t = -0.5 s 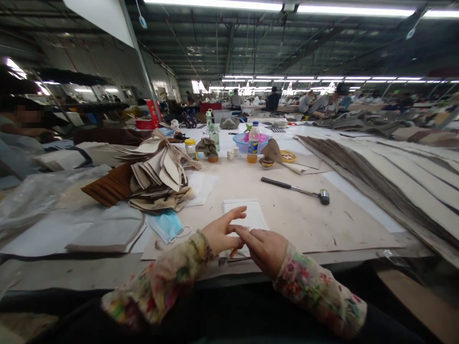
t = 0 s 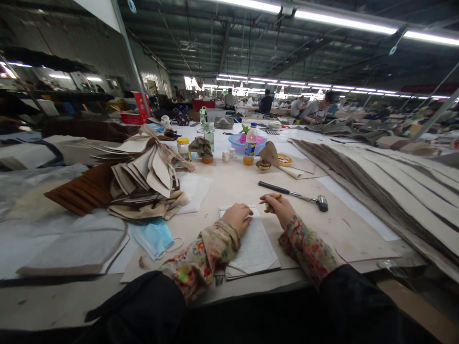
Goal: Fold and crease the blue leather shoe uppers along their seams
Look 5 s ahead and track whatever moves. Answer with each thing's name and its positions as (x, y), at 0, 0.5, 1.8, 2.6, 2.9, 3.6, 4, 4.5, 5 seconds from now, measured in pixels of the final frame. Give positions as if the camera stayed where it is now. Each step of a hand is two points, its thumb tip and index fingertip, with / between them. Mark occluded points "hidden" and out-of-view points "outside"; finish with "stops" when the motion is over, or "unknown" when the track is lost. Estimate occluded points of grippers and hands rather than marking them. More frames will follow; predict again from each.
yellow pen: (271, 199) (262, 205) stops
right hand: (265, 197)/(260, 201) (257, 203)/(257, 208) (256, 204)/(256, 209) (257, 205)/(257, 209) (257, 205)/(257, 209) (258, 204)/(258, 208) (257, 206)/(257, 210) (257, 205)/(257, 210) (260, 204)/(259, 208)

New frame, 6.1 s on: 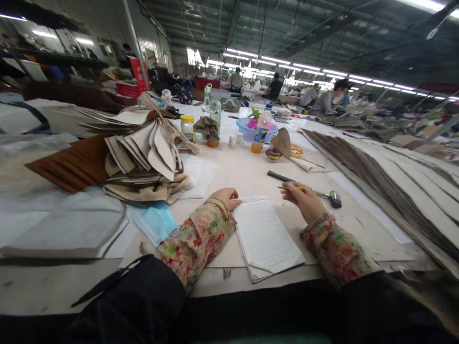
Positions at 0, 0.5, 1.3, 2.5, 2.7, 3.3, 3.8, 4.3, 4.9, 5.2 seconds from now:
white lined notepad: (264, 237) (254, 244) stops
yellow pen: (292, 189) (250, 205) stops
right hand: (286, 185)/(282, 187) (244, 204)/(244, 207) (240, 209)/(239, 210) (244, 208)/(243, 210) (244, 208)/(243, 210) (244, 208)/(243, 211) (243, 208)/(243, 210) (244, 207)/(243, 210) (242, 210)/(241, 212) (244, 206)/(243, 209)

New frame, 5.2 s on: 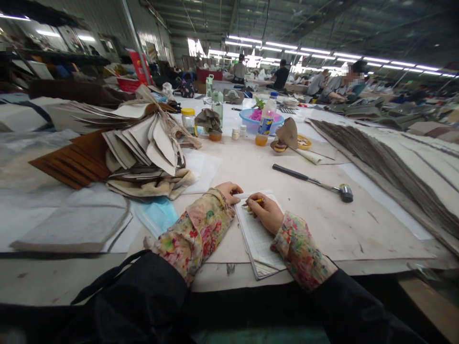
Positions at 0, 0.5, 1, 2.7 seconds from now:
white lined notepad: (261, 238) (261, 238) (262, 238) (21, 249)
left hand: (239, 202)/(242, 195) (238, 202)/(241, 194) (238, 201)/(241, 194) (47, 269)/(67, 248)
right hand: (249, 201)/(248, 204) (246, 203)/(246, 205) (249, 200)/(249, 204) (267, 201)/(259, 195)

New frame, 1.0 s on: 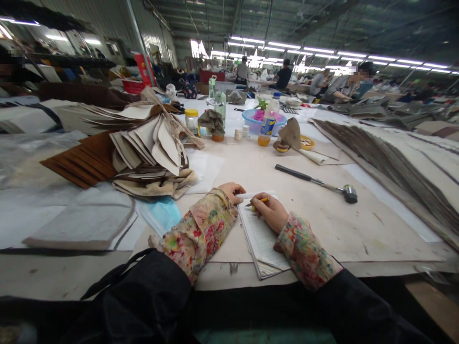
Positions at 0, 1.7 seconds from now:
white lined notepad: (265, 238) (35, 245)
left hand: (241, 201)/(244, 194) (59, 264)/(76, 244)
right hand: (252, 200)/(252, 204) (271, 201)/(262, 195)

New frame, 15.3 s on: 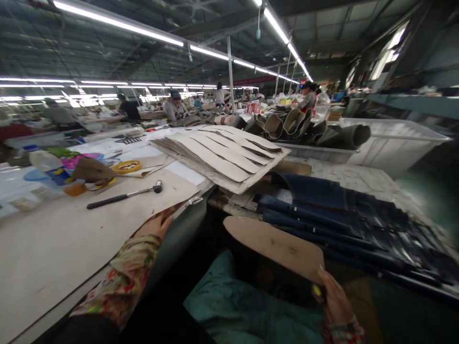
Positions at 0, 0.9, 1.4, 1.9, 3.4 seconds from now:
blue leather shoe upper: (316, 191) (316, 191) (316, 191) (315, 190) (260, 173)
left hand: (171, 215)/(166, 206) (272, 313)/(283, 312) (294, 217)/(298, 210) (316, 210)/(310, 209) (266, 107)/(253, 114)
right hand: (318, 271)/(313, 271) (287, 318)/(273, 282) (303, 254)/(294, 241) (300, 250)/(293, 239) unknown

